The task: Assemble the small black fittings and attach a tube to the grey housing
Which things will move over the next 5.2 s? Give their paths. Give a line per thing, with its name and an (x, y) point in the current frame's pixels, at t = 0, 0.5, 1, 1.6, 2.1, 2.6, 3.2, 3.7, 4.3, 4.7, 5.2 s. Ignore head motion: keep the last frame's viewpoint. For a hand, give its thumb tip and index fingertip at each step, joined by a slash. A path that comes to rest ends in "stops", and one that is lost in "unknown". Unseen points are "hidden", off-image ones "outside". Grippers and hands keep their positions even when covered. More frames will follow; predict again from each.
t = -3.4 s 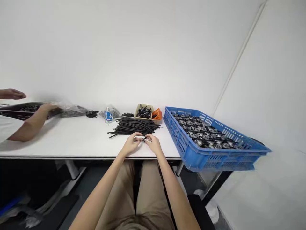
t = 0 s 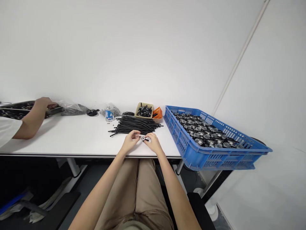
small black elbow fitting: (145, 139) (145, 139) (145, 140) (145, 139) (145, 139) (144, 139) (136, 135) (129, 132) (128, 132) (128, 133) (127, 135)
small silver metal ring: (142, 138) (143, 139) (142, 139) (142, 139) (142, 138) (142, 138) (139, 134) (131, 131) (130, 131) stops
left hand: (140, 137)/(140, 133) (140, 138)/(141, 134) (142, 139)/(141, 135) (142, 138)/(140, 134) (142, 138)/(140, 134) (142, 138)/(140, 134) (139, 135)/(136, 131) (131, 132)/(127, 129) (130, 133)/(126, 129) stops

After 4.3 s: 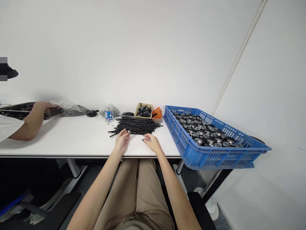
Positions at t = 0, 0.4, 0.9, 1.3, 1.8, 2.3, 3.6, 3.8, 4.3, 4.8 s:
small black elbow fitting: (127, 132) (127, 133) (126, 135) (135, 140) (135, 141) (140, 140) (146, 138) stops
small silver metal ring: (129, 132) (129, 132) (128, 133) (128, 134) (130, 134) (131, 135) (132, 136) (139, 137) (141, 139) (141, 139)
left hand: (129, 133)/(125, 130) (129, 134)/(126, 130) (127, 134)/(124, 130) (128, 134)/(126, 130) (131, 133)/(129, 131) (131, 134)/(129, 131) (131, 135)/(131, 135) (138, 137)/(138, 136) (142, 140)/(140, 136) (141, 140)/(139, 137)
right hand: (145, 140)/(143, 137) (145, 140)/(143, 137) (145, 140)/(143, 137) (145, 141)/(143, 137) (141, 145)/(137, 140) (143, 142)/(142, 140) (145, 137)/(146, 138) stops

